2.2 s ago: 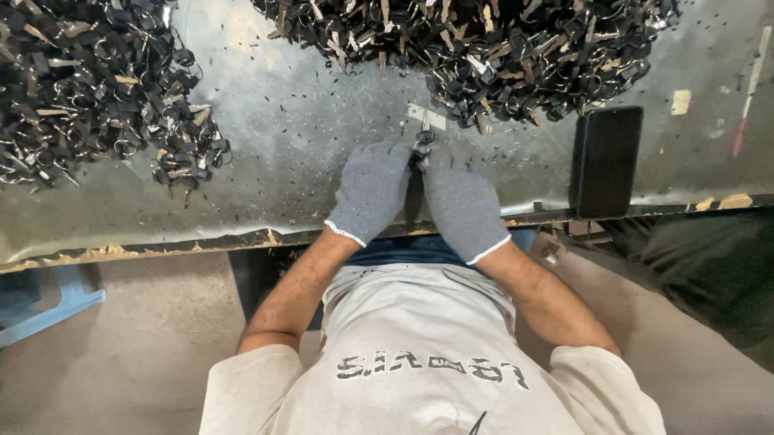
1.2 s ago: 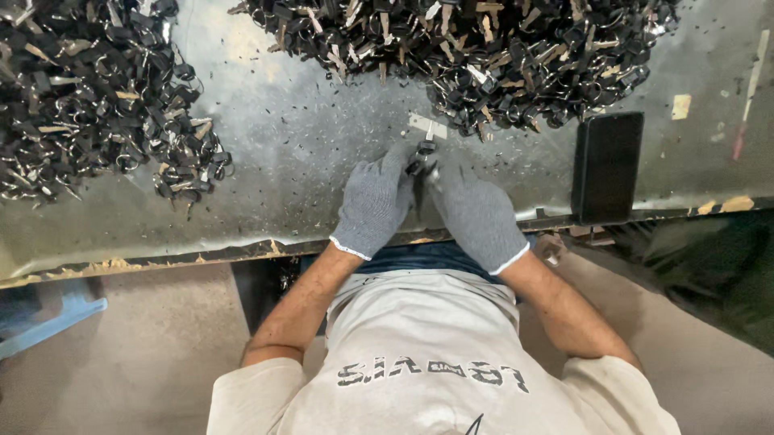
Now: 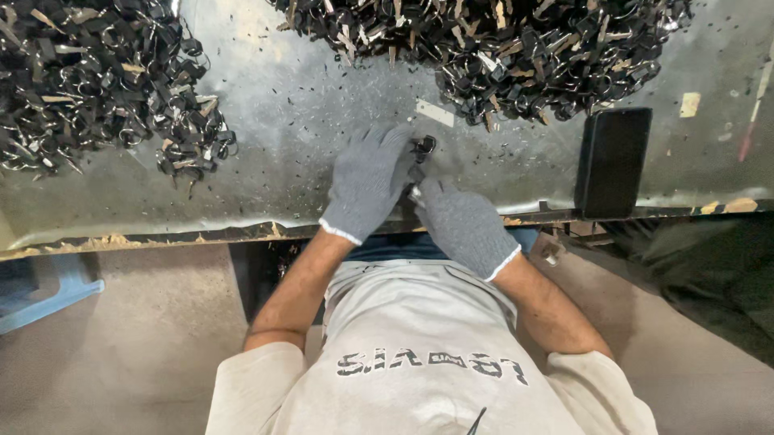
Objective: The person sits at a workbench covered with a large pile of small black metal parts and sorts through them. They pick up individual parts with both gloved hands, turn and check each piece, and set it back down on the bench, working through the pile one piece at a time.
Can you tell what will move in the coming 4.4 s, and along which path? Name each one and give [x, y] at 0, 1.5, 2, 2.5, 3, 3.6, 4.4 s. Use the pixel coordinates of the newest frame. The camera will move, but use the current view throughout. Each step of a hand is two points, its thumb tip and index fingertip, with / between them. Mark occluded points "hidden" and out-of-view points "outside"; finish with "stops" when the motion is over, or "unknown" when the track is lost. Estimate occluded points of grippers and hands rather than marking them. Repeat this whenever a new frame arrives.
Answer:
small metal hand cutter: [416, 193] [431, 152] [422, 158] [426, 172] [426, 161] stops
black-headed keys on a ring: [422, 147] [426, 133] [426, 131] [421, 147] [418, 141] [221, 104] [221, 104]
black-headed keys on a ring: hidden hidden hidden hidden hidden [441, 56] [416, 150]
left hand: [407, 159]/[408, 132] [412, 165]/[412, 146] [406, 165]/[414, 135] [406, 163]/[404, 145] [408, 173]/[414, 148] [463, 84]/[471, 59] [405, 165]/[402, 134]
right hand: [421, 207]/[433, 185] [429, 168]/[440, 142] [422, 175]/[431, 153] [429, 191]/[441, 162] [432, 176]/[441, 161] [431, 190]/[442, 153] [424, 177]/[436, 142]

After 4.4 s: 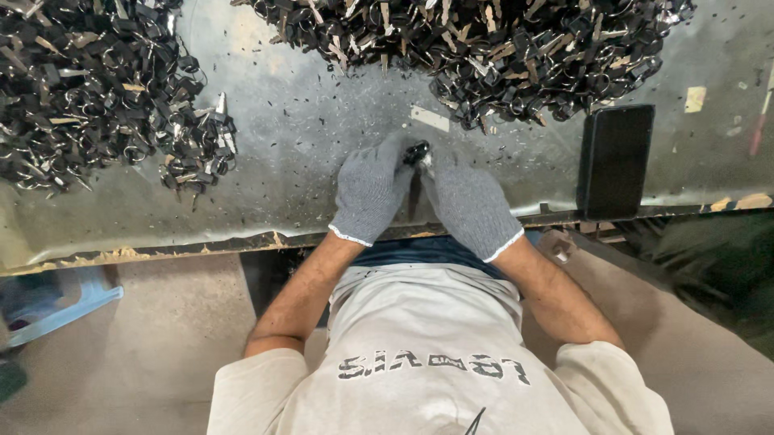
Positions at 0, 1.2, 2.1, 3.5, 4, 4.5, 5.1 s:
small metal hand cutter: [426, 163] hidden [434, 148] [428, 161] [430, 164] [434, 168] [438, 173]
black-headed keys on a ring: [416, 152] [420, 146] [419, 149] [423, 145] [406, 155] [237, 125] [237, 125]
left hand: [406, 168]/[401, 137] [408, 168]/[414, 147] [411, 148]/[408, 125] [408, 173]/[403, 160] [409, 182]/[404, 178] [431, 138]/[427, 133] [412, 170]/[411, 141]
right hand: [425, 179]/[436, 144] [443, 173]/[442, 152] [437, 166]/[445, 136] [433, 179]/[445, 158] [414, 186]/[421, 175] [436, 193]/[442, 167] [436, 189]/[453, 144]

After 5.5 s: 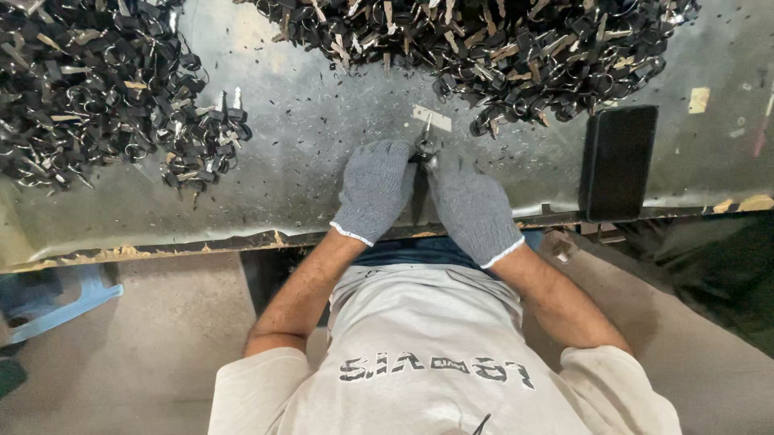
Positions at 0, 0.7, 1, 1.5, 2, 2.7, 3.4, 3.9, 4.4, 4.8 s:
small metal hand cutter: [432, 163] [433, 169] [433, 172] [432, 163] [421, 173] [436, 175] [429, 180] [439, 170] [417, 198] [437, 174]
left hand: [410, 167]/[409, 145] [416, 173]/[418, 155] [414, 164]/[408, 138] [409, 172]/[415, 149] [404, 179]/[413, 152] [405, 177]/[400, 168] [412, 190]/[408, 189] [416, 183]/[411, 181] [414, 162]/[433, 134] [413, 175]/[410, 160]
right hand: [431, 178]/[446, 157] [446, 175]/[454, 163] [439, 183]/[452, 164] [435, 171]/[447, 159] [439, 185]/[441, 175] [436, 193]/[447, 150] [435, 192]/[449, 185] [435, 187]/[451, 171] [415, 214]/[427, 183] [433, 187]/[448, 175]

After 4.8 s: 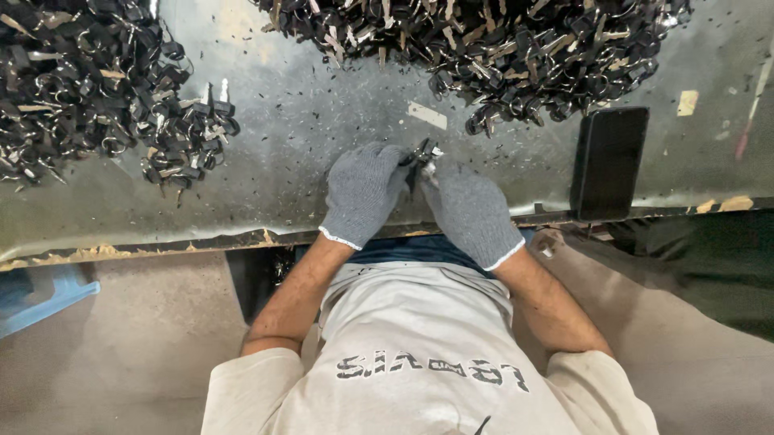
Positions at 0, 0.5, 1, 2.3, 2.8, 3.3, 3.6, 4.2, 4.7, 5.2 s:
small metal hand cutter: [429, 170] [420, 170] [437, 170] hidden [423, 171] [415, 185] [411, 179] [414, 176] [413, 170] [427, 166]
black-headed keys on a ring: [422, 152] [415, 151] [421, 152] [416, 147] [418, 156] [413, 165] [412, 157] [415, 158] [226, 111] [226, 111]
black-headed keys on a ring: hidden hidden hidden hidden hidden hidden hidden hidden [388, 143] [434, 151]
left hand: [405, 171]/[403, 156] [403, 174]/[402, 163] [402, 180]/[403, 160] [397, 178]/[412, 150] [401, 180]/[394, 172] [400, 185]/[393, 179] [401, 188]/[392, 184] [397, 183]/[389, 181] [409, 135]/[394, 119] [413, 159]/[423, 144]
right hand: [425, 184]/[440, 172] [421, 187]/[436, 171] [428, 181]/[449, 141] [422, 183]/[431, 170] [424, 190]/[438, 153] [430, 194]/[436, 180] [419, 188]/[431, 171] [423, 183]/[436, 170] [420, 195]/[420, 155] [428, 188]/[437, 163]

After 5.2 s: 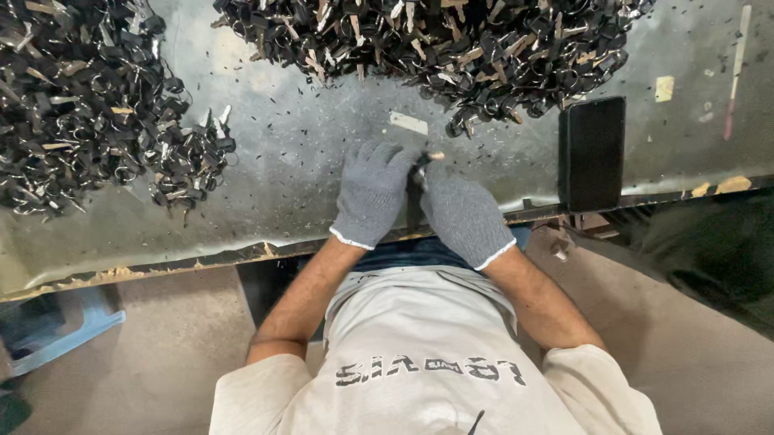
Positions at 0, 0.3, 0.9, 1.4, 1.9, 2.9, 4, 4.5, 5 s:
small metal hand cutter: [421, 174] [415, 186] [412, 172] [416, 169] [419, 165] hidden [414, 181] [398, 197] [433, 170]
black-headed keys on a ring: [424, 158] [405, 148] [406, 149] [409, 142] [399, 147] [407, 146] [401, 155] hidden hidden
left hand: [405, 168]/[413, 152] [388, 173]/[378, 140] [392, 177]/[391, 166] [395, 179]/[398, 156] [393, 174]/[394, 158] [393, 180]/[400, 159] [393, 187]/[380, 195] [382, 152]/[398, 120] [397, 173]/[392, 158]
right hand: [423, 195]/[430, 170] [420, 203]/[427, 151] [409, 190]/[420, 153] [425, 171]/[426, 155] [417, 181]/[426, 166] [421, 183]/[428, 171] [418, 195]/[419, 152] [404, 209]/[411, 177] [433, 187]/[441, 175]

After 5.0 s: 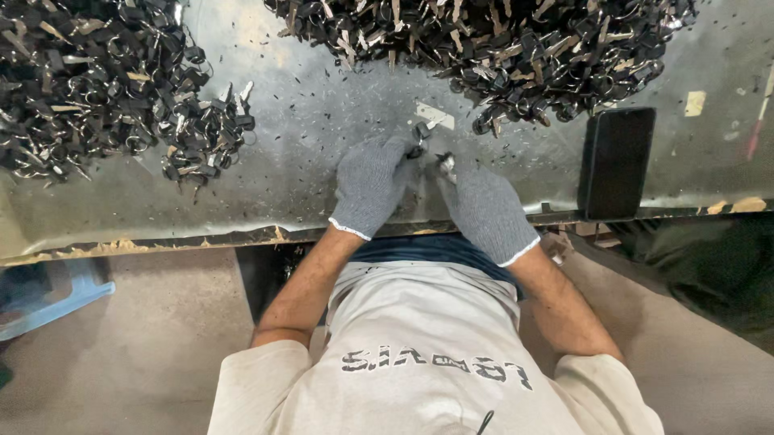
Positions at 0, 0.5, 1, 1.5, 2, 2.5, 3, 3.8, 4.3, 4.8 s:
small metal hand cutter: [447, 166] [430, 161] [438, 169] [432, 163] [438, 167] [444, 171] [451, 161] [438, 164] [428, 168] [440, 169]
black-headed keys on a ring: [420, 138] [424, 140] [426, 149] [425, 153] [253, 131] stops
black-headed keys on a ring: hidden [486, 120] [486, 120] [486, 120] [486, 120] [441, 152] [441, 162] [426, 151] [434, 136] [433, 154]
left hand: [412, 165]/[408, 150] [408, 169]/[406, 129] [404, 174]/[399, 168] [415, 179]/[401, 177] [475, 142]/[462, 115] [425, 173]/[433, 144] [439, 167]/[441, 152] [414, 169]/[416, 155] [410, 172]/[421, 146] [414, 174]/[405, 167]
right hand: [446, 183]/[455, 171] [440, 179]/[448, 149] [445, 187]/[452, 162] [441, 177]/[450, 144] [446, 210]/[453, 205] [449, 189]/[461, 174] [450, 188]/[458, 184] [439, 179]/[454, 162] [437, 178]/[447, 150] [438, 190]/[451, 149]

